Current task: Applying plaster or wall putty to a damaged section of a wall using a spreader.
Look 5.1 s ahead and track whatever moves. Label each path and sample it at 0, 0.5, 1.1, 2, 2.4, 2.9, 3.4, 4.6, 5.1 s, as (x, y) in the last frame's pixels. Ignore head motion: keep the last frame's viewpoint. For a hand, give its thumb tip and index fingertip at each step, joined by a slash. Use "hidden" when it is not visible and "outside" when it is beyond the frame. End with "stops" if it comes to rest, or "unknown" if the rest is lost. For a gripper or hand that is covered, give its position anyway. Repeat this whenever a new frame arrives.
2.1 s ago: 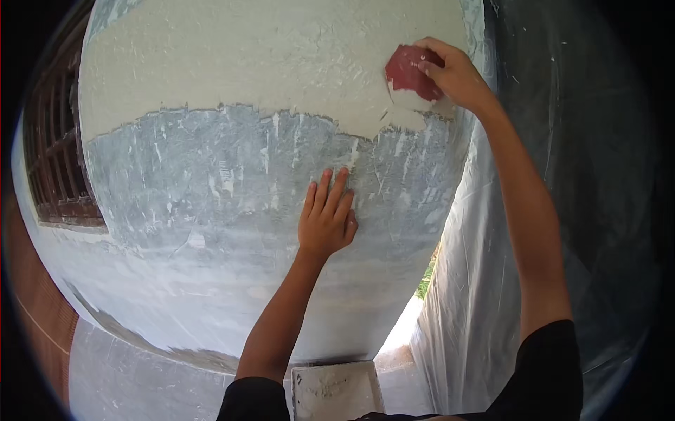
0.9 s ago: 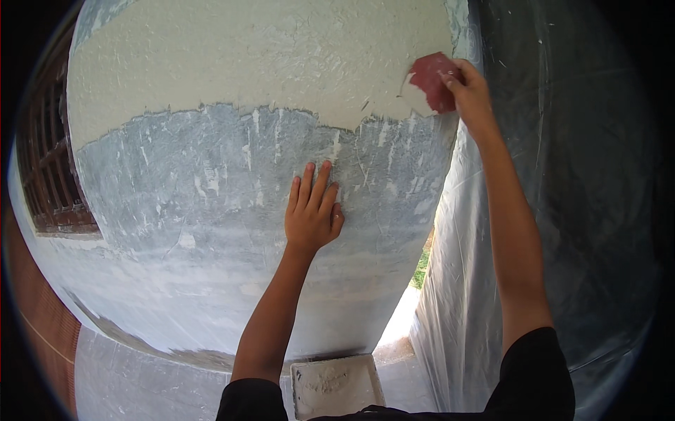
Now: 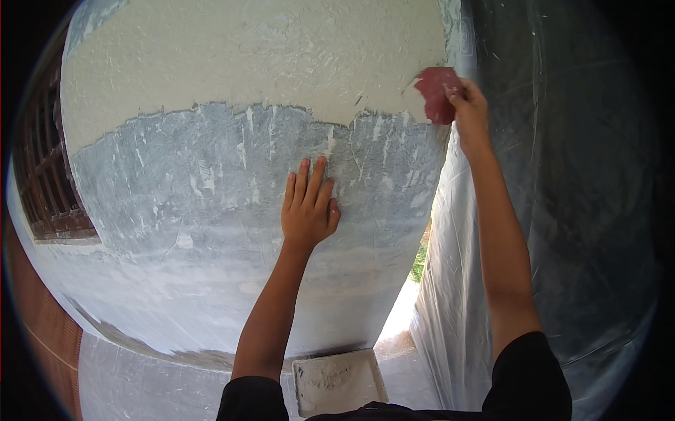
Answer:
red plastic putty spreader: (435, 96) (430, 100) (447, 108) (389, 97) (408, 100) (385, 99) (405, 85) (401, 86) (410, 85)
right hand: (445, 89)/(445, 79) (446, 95)/(446, 87) (467, 105)/(469, 99) (406, 90)/(409, 83) (424, 92)/(427, 86) (403, 86)/(404, 79) (414, 77)/(416, 69) (413, 76)/(414, 68) (423, 74)/(423, 67)

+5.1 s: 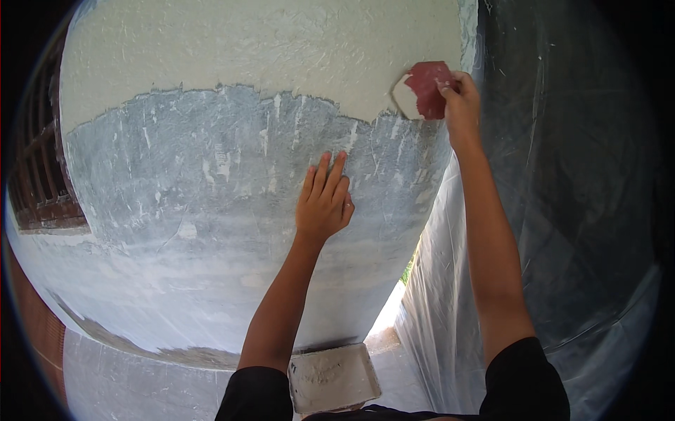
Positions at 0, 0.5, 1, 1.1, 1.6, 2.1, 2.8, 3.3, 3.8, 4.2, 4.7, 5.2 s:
red plastic putty spreader: (424, 91) (441, 137) (394, 246) (386, 269) (364, 346) (357, 364) (349, 371) (353, 360) (392, 272) (440, 175) (404, 148) (384, 148)
left hand: (343, 193)/(342, 183) (343, 200)/(342, 187) (372, 325)/(376, 317) (368, 344)/(370, 338) (341, 401)/(343, 393) (344, 399)/(341, 387) (340, 397)/(336, 385) (329, 385)/(323, 371) (343, 300)/(345, 282) (370, 214)/(380, 196) (353, 194)/(354, 175) (354, 197)/(351, 180)
right hand: (437, 82)/(437, 75) (459, 130)/(460, 125) (408, 243)/(410, 234) (397, 265)/(398, 257) (369, 343)/(370, 343) (359, 364)/(363, 365) (353, 369)/(358, 370) (362, 359)/(359, 358) (405, 276)/(403, 269) (449, 188)/(451, 177) (405, 170)/(400, 147) (373, 171)/(372, 149)

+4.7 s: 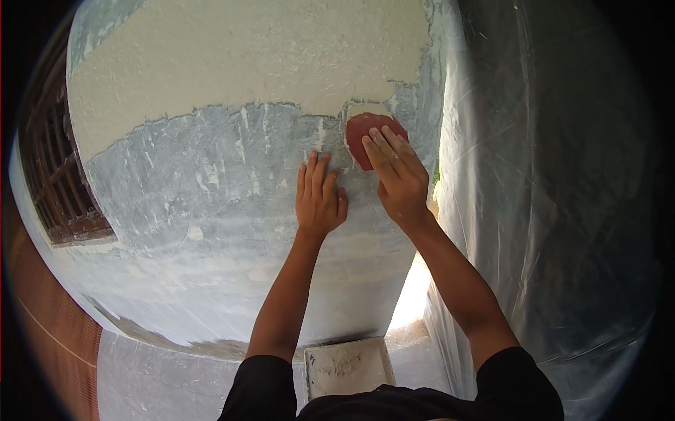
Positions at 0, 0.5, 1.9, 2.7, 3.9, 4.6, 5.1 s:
red plastic putty spreader: (374, 138) (361, 140) (383, 106) (410, 109) (384, 103) (419, 114) (367, 107)
right hand: (381, 160)/(368, 138) (354, 165)/(348, 143) (401, 104)/(401, 81) (420, 107)/(427, 91) (402, 104)/(406, 86) (431, 119)/(438, 104) (387, 108)/(394, 91)

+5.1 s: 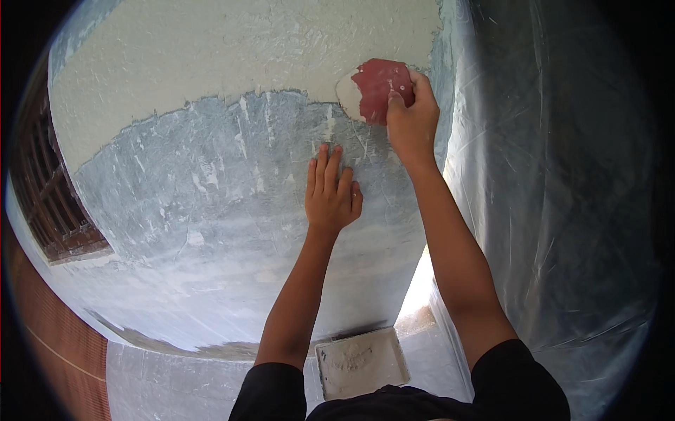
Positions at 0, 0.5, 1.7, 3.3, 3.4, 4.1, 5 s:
red plastic putty spreader: (377, 92) (415, 86) (426, 100) (418, 227) (415, 236) (397, 349) (385, 348)
left hand: (353, 183)/(348, 169) (353, 183)/(348, 169) (353, 181)/(349, 166) (387, 292)/(387, 281) (387, 303)/(388, 291) (379, 395)/(379, 380) (374, 385)/(371, 371)
right hand: (398, 93)/(404, 75) (426, 89)/(431, 70) (440, 99)/(447, 90) (430, 223)/(432, 211) (427, 235)/(429, 223) (401, 348)/(402, 347) (388, 346)/(391, 346)

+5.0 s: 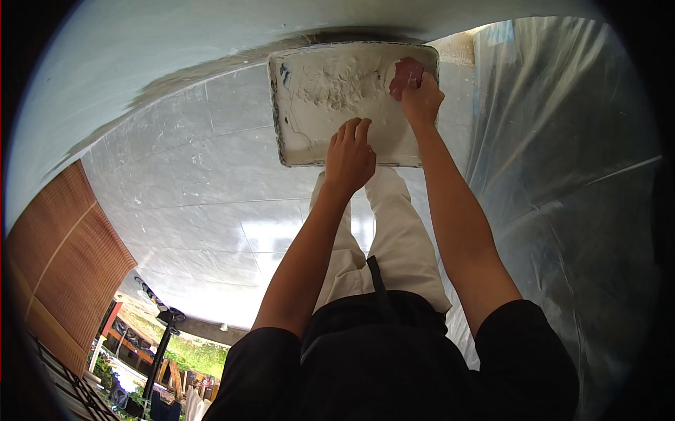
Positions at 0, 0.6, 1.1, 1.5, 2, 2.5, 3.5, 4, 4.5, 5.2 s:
red plastic putty spreader: (404, 79) (402, 83) (441, 62) hidden hidden hidden hidden hidden hidden hidden
right hand: (410, 78)/(414, 81) (408, 84)/(409, 84) (464, 80)/(462, 62) unknown

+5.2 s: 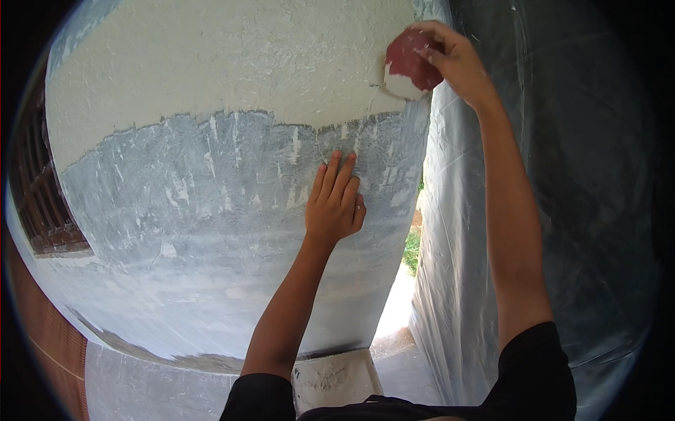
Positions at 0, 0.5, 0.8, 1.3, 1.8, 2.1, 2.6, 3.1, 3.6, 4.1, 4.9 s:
red plastic putty spreader: (413, 63) (403, 54) (400, 61) (391, 67) (415, 71) (417, 77) (440, 83) (434, 82) (410, 115) (389, 134) (383, 134)
right hand: (421, 49)/(408, 29) (409, 43)/(399, 25) (407, 50)/(395, 30) (407, 47)/(396, 27) (429, 60)/(424, 39) (433, 66)/(429, 47) (450, 77)/(450, 59) (449, 76)/(452, 60) (430, 117)/(434, 107) (397, 154)/(403, 145) (393, 159)/(400, 148)

